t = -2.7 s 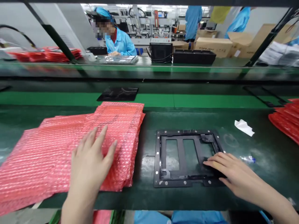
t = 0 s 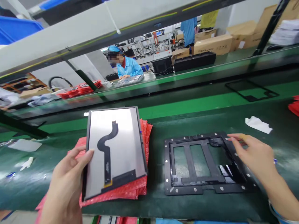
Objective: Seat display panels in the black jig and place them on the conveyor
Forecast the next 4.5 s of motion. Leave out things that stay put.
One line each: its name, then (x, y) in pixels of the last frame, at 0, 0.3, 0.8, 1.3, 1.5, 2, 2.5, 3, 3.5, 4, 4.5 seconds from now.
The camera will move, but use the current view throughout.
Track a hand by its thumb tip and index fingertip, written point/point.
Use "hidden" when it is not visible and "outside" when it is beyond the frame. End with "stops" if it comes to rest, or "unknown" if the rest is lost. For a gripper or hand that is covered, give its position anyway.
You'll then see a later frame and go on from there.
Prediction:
display panel with ribbon cable: (114, 151) (162, 161) (173, 159) (183, 157) (187, 157) (216, 126) (223, 161) (224, 162) (226, 163) (224, 161) (219, 160)
left hand: (103, 149)/(95, 149) (151, 162)/(142, 158) unknown
right hand: (231, 139)/(227, 138) (203, 153)/(197, 150) (215, 155)/(216, 157) (275, 154)/(272, 150) (231, 179)/(223, 164) (238, 133)/(236, 126) (220, 150)/(223, 140) (221, 150)/(224, 142) (219, 148)/(223, 142) (217, 147)/(221, 140) (218, 146)/(236, 154)

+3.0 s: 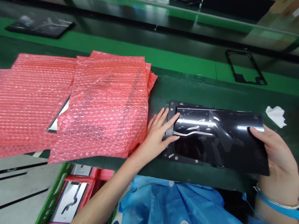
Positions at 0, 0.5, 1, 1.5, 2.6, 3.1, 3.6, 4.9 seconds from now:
display panel with ribbon cable: (220, 139) (220, 140) (218, 136) (213, 134) (212, 133) (225, 135) (230, 135) (58, 8)
left hand: (177, 136)/(178, 115) (177, 136)/(181, 119) (178, 136)/(182, 123) (175, 130)/(181, 123) (221, 128)/(225, 114) (225, 116)/(224, 99) (195, 97)/(184, 108) (48, 103)/(35, 83)
right hand: (245, 132)/(245, 123) (244, 130)/(244, 123) (241, 128)/(242, 121) (233, 125)/(246, 137) (238, 107)/(235, 117) unknown

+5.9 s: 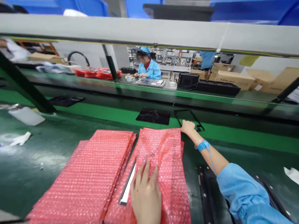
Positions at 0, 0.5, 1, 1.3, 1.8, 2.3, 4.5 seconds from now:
thin black plastic frame: (189, 119) (196, 124) (211, 171) (215, 187) (219, 190) stops
display panel with ribbon cable: (128, 184) (128, 184) (128, 184) (158, 161) (153, 159) (156, 162) hidden
pink bubble wrap sheet: (156, 165) (160, 168) (166, 174) stops
right hand: (177, 127)/(180, 124) (226, 150)/(219, 136) outside/(270, 202) outside/(276, 223) (297, 221)/(277, 210) outside/(280, 205) outside

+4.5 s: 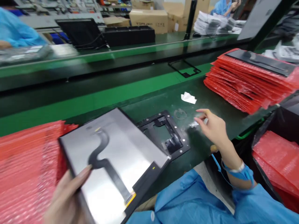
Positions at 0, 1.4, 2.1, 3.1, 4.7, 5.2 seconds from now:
display panel with ribbon cable: hidden (153, 148) (147, 150) (147, 150) (141, 144) (128, 140)
right hand: (195, 121)/(194, 118) (161, 133)/(166, 126) (160, 132)/(164, 124) (163, 115)/(174, 120) (159, 105)/(171, 114) (155, 111)/(170, 121)

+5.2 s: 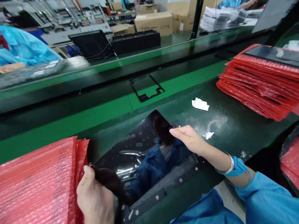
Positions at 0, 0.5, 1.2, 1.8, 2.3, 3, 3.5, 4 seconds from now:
thin black plastic frame: (147, 88) (147, 88) (147, 88) (147, 88) (132, 94) (167, 156) (161, 175) (161, 175)
display panel with ribbon cable: (140, 159) (133, 155) (69, 135) (27, 141) stops
pink bubble wrap sheet: (37, 187) (37, 187) (37, 187) (37, 187) (37, 187) outside outside outside
left hand: (92, 163)/(94, 169) (80, 167)/(88, 171) (89, 185)/(103, 163) (99, 186)/(112, 166) (81, 199)/(97, 175) (30, 219)/(10, 219) outside outside
right hand: (169, 129)/(184, 137) (165, 137)/(171, 140) (120, 105)/(128, 103) (99, 116)/(103, 108) (126, 114)/(124, 102) (198, 165)/(176, 158) (182, 146)/(175, 141) (190, 132)/(188, 128)

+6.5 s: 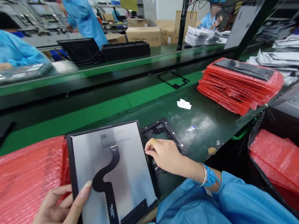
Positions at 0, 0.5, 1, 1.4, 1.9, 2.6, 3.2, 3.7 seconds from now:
display panel with ribbon cable: hidden hidden hidden (125, 148) (161, 148) (160, 150) stops
right hand: (146, 152)/(146, 152) (172, 137)/(173, 140) (172, 147)/(165, 141) (150, 154)/(142, 154) (162, 138)/(166, 131) (160, 140)/(164, 133) (160, 139)/(162, 131) (163, 139)/(178, 138)

